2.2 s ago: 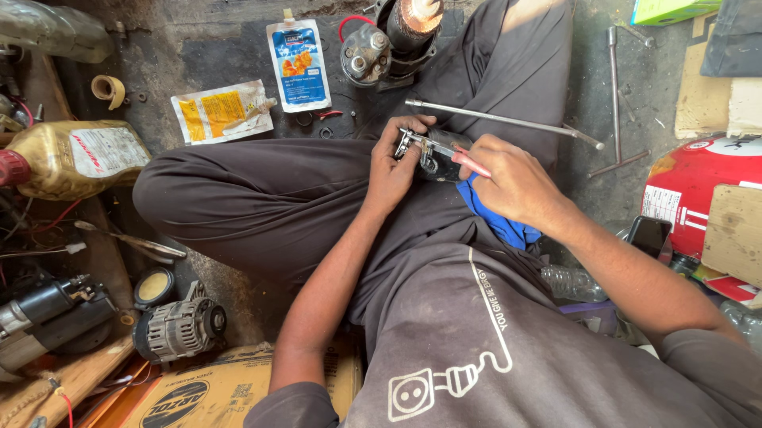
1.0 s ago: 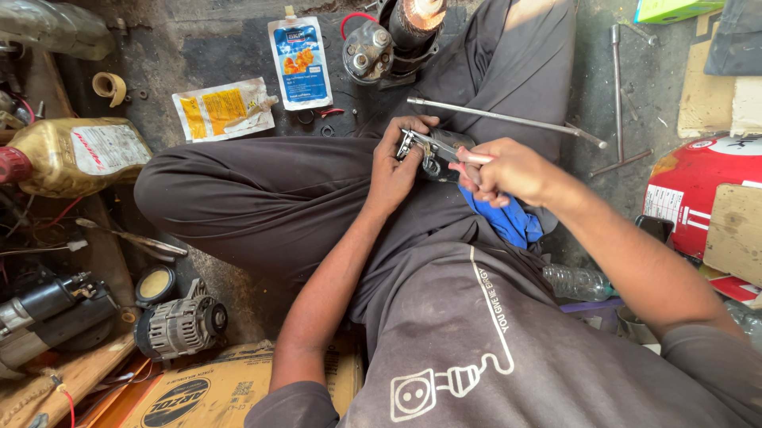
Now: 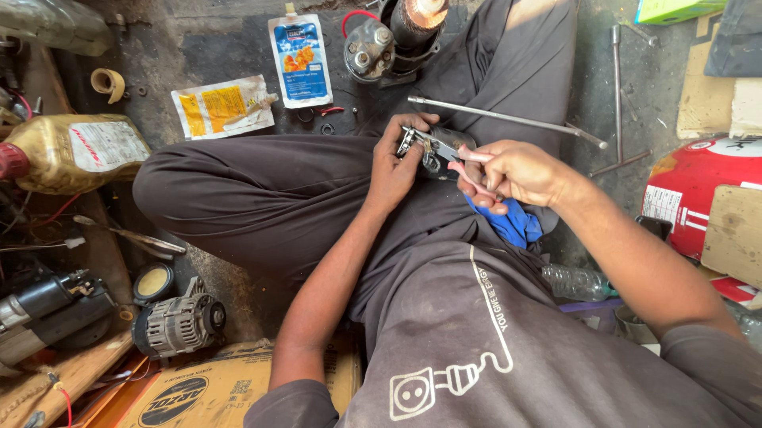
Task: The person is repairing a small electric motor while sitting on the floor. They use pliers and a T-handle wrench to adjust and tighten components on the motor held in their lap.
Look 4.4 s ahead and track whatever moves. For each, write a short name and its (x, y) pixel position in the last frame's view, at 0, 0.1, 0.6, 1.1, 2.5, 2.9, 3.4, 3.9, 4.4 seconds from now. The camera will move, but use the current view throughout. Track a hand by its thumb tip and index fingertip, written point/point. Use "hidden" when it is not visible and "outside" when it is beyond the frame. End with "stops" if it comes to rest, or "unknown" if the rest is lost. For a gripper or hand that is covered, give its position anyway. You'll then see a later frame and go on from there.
right hand: (482, 188)/(469, 186) (482, 188)/(467, 186) (480, 173)/(477, 172) (491, 175)/(474, 173) (479, 181)/(472, 182) (488, 177)/(472, 172) (478, 183)/(473, 185) (489, 179)/(470, 174) (489, 182)/(472, 178)

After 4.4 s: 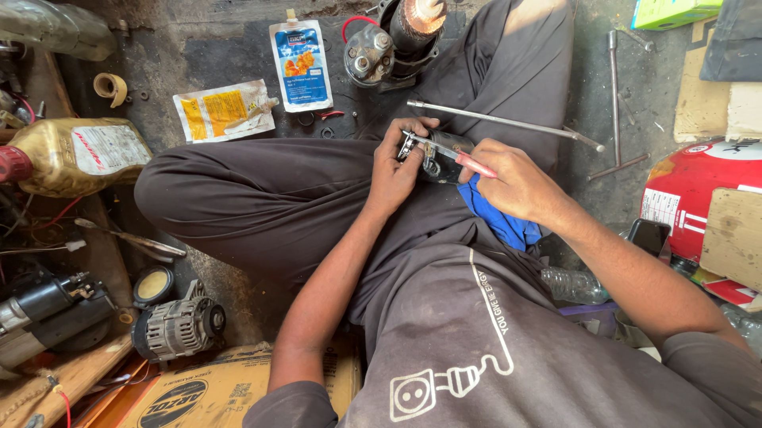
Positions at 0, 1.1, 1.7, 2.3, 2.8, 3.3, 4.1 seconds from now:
right hand: (487, 183)/(469, 179) (487, 182)/(474, 180) (482, 179)/(463, 169) (474, 181)/(486, 187) (466, 167)/(475, 192) (473, 176)/(472, 169) (468, 175)/(482, 180)

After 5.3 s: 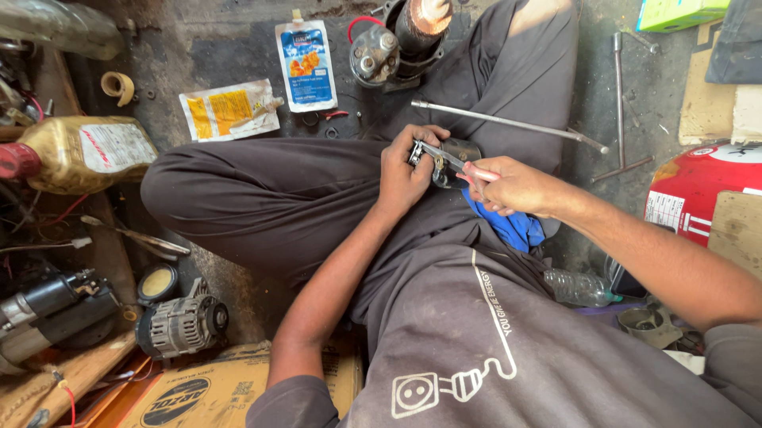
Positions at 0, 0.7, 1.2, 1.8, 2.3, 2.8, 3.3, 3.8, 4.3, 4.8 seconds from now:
red-handled needle-nose pliers: (466, 170) (462, 164) (463, 161) (467, 165) (467, 166) (482, 167) (477, 215) (476, 225) stops
black cylindrical motor housing with brush holder: (448, 162) (443, 158) (443, 159) (447, 160) (447, 159) (445, 158) (446, 154) (432, 138) (440, 185) (414, 172)
left hand: (425, 151)/(430, 141) (418, 149)/(425, 137) (419, 149)/(427, 137) (423, 150)/(429, 140) (424, 149)/(429, 141) (418, 146)/(423, 129) (423, 139)/(413, 123) (401, 147)/(410, 121) (410, 148)/(415, 132) (415, 156)/(403, 137)
right hand: (470, 186)/(471, 192) (481, 189)/(471, 186) (482, 179)/(467, 174) (466, 173)/(476, 171) (475, 176)/(482, 185) (498, 189)/(493, 177) (499, 232)/(491, 199) (431, 174)/(445, 111) (466, 160)/(432, 172) (414, 200)/(415, 171)

